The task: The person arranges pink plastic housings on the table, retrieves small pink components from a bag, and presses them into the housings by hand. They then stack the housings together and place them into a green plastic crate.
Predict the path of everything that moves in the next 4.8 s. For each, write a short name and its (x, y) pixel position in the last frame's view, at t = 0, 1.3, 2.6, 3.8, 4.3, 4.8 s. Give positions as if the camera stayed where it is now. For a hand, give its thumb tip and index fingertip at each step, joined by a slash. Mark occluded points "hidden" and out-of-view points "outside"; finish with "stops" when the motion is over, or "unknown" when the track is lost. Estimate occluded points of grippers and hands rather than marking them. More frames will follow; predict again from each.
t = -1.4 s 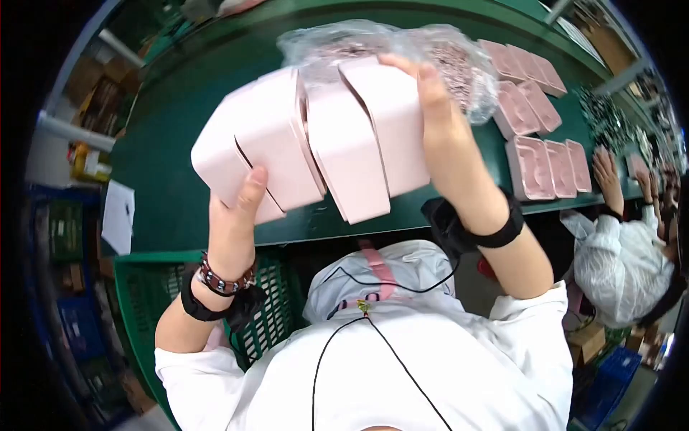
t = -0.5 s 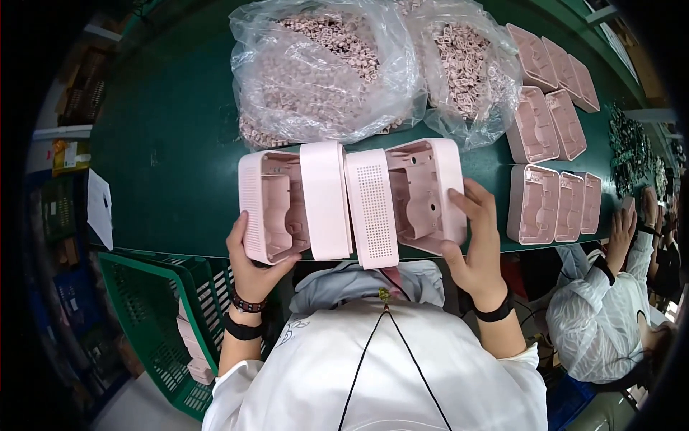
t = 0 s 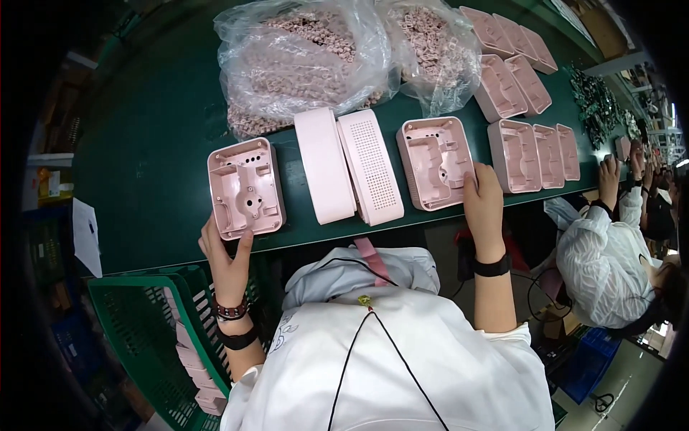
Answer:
pink plastic housing: (245, 189) (223, 195) stops
pink plastic housing: (324, 165) (274, 182) (300, 186) stops
pink plastic housing: (370, 167) (406, 158) (372, 159) stops
pink plastic housing: hidden hidden hidden hidden (160, 311) (114, 200)
pink plastic housing: hidden hidden hidden hidden (171, 325) (145, 209)
left hand: (248, 234)/(217, 209) (299, 217)/(272, 187) (220, 215)/(189, 199) (197, 308)/(173, 310) (142, 296)/(122, 302) (99, 217)/(103, 213)
right hand: (472, 176)/(471, 166) (398, 198)/(413, 148) (470, 153)/(485, 129) (346, 231)/(320, 223) (343, 244)/(323, 240) (377, 225)/(363, 216)

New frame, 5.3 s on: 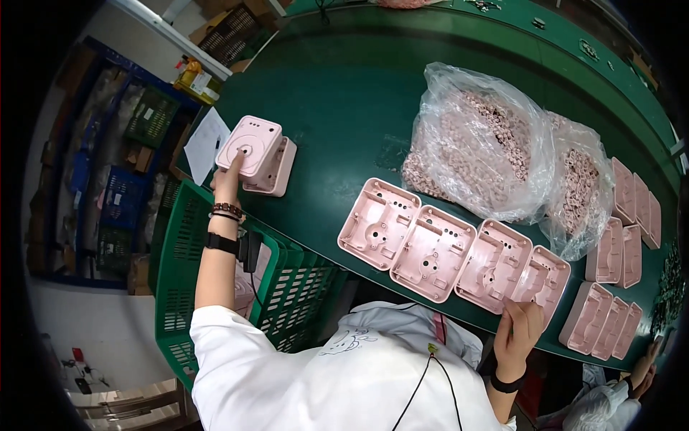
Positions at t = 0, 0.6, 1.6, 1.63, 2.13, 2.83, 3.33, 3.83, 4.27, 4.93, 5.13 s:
pink plastic housing: (249, 145) (268, 165) (298, 177) stops
pink plastic housing: (273, 169) (321, 187) (331, 193) stops
pink plastic housing: hidden hidden hidden hidden hidden hidden (189, 251) (473, 261) (510, 272) (512, 327) (500, 321)
pink plastic housing: hidden hidden hidden hidden hidden hidden (189, 269) (268, 260) (526, 214) (359, 122) (377, 121)
left hand: (240, 156)/(226, 158) (333, 231)/(328, 214) (283, 184)/(284, 172) (258, 186)/(259, 173) (212, 288)/(199, 280) (237, 278)/(220, 276) (186, 253)/(173, 250) (443, 313)/(461, 214) (510, 198)/(506, 186) (373, 91)/(377, 88) (393, 97)/(398, 90)
right hand: (509, 310)/(507, 302) (498, 312)/(496, 303) (489, 315)/(484, 305) (484, 314)/(479, 305) (414, 304)/(401, 296) (447, 331)/(443, 321) (472, 330)/(470, 321) (484, 325)/(547, 250) (542, 309)/(572, 254) (527, 350)/(553, 342) (511, 350)/(550, 340)

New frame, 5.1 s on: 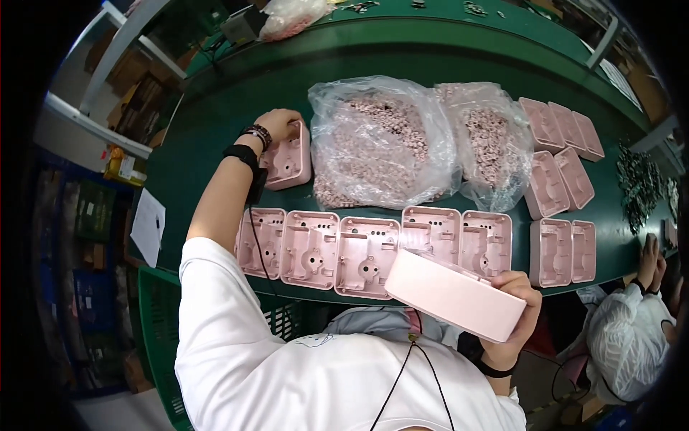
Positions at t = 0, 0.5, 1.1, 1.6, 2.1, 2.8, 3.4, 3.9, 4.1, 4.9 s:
pink plastic housing: (454, 294) (413, 235) (346, 280) (240, 157) (256, 149) stops
handful of small pink components: hidden hidden hidden hidden hidden hidden (378, 94) (361, 98) (387, 135) (391, 235)
left hand: (293, 129)/(297, 120) (376, 208)/(381, 174) (326, 228)/(342, 211) (227, 146)/(224, 145) (386, 147)/(396, 128) (375, 152)/(379, 126) (386, 96)/(378, 88) (370, 82)/(367, 80) (381, 103)/(385, 102) (383, 210)/(394, 208)
right hand: (469, 317)/(506, 293) (420, 295)/(402, 307) (424, 291)/(411, 303) (501, 281)/(504, 270) (476, 272)/(478, 263) (469, 289)/(472, 281) (466, 292)/(468, 283) (454, 296)/(456, 288) (452, 258)/(463, 235) (396, 244)/(410, 212)

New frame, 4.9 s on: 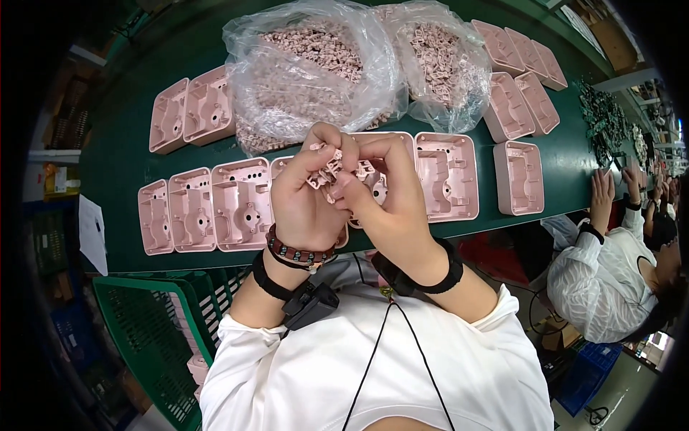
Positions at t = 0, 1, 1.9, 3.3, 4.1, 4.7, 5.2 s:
handful of small pink components: (328, 172) (364, 214) (372, 228) (358, 227) (346, 220) (361, 214) (341, 219)
left hand: (313, 143)/(327, 137) (395, 212)/(391, 204) (405, 225)/(404, 210) (390, 227)/(398, 198) (376, 225)/(356, 201) (390, 228)/(383, 185) (371, 228)/(364, 194)
right hand: (337, 183)/(349, 141) (482, 184)/(487, 165) (447, 220)/(451, 199) (449, 157)/(453, 155) (460, 163)/(452, 154) (404, 201)/(393, 184) (456, 160)/(452, 149)

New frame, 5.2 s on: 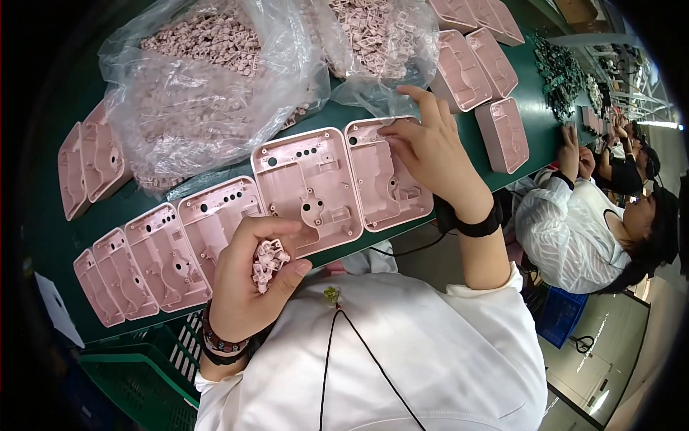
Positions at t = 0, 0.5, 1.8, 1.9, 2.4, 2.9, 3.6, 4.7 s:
handful of small pink components: (269, 263) (284, 252) (250, 271) (237, 273) (205, 283) (225, 286) (210, 294) (229, 300)
left hand: (308, 264)/(290, 224) (305, 255)/(290, 205) (282, 259)/(275, 250) (269, 265)/(260, 251) (230, 273)/(211, 257) (255, 271)/(243, 252) (240, 280)/(230, 270) (261, 287)/(243, 278)
right hand: (399, 141)/(392, 129) (349, 235)/(332, 217) (344, 222)/(328, 206) (340, 170)/(331, 158) (325, 156)/(323, 148) (286, 248)/(255, 234) (327, 148)/(328, 139) (315, 184)/(303, 173)

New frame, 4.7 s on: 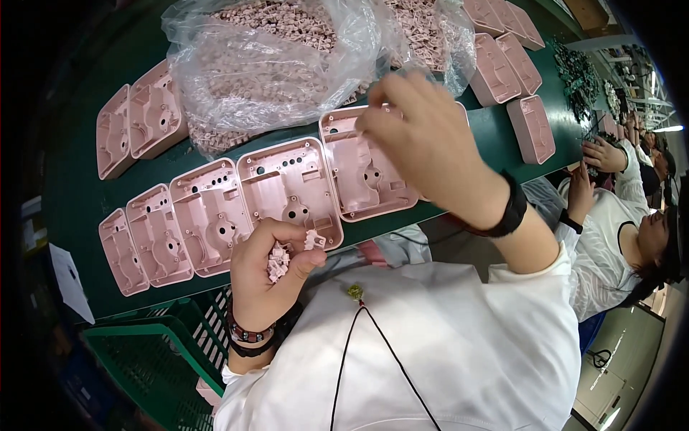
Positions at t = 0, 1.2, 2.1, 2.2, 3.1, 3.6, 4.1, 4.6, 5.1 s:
handful of small pink components: (280, 261) (290, 240) (259, 253) (254, 252) (202, 262) (204, 255) (206, 248) (212, 250) (229, 263)
left hand: (316, 249)/(298, 238) (336, 239)/(315, 219) (285, 234)/(290, 251) (282, 235)/(288, 251) (160, 274)/(226, 244) (222, 278)/(257, 255) (178, 245)/(220, 245) (178, 252)/(229, 247) (179, 272)/(248, 254)
right hand: (380, 150)/(370, 139) (365, 164)/(351, 147) (309, 234)/(304, 227) (308, 233)/(305, 227) (291, 191)/(257, 174) (264, 286)/(248, 273) (395, 138)/(376, 127) (398, 128)/(378, 117) (382, 124)/(375, 118)

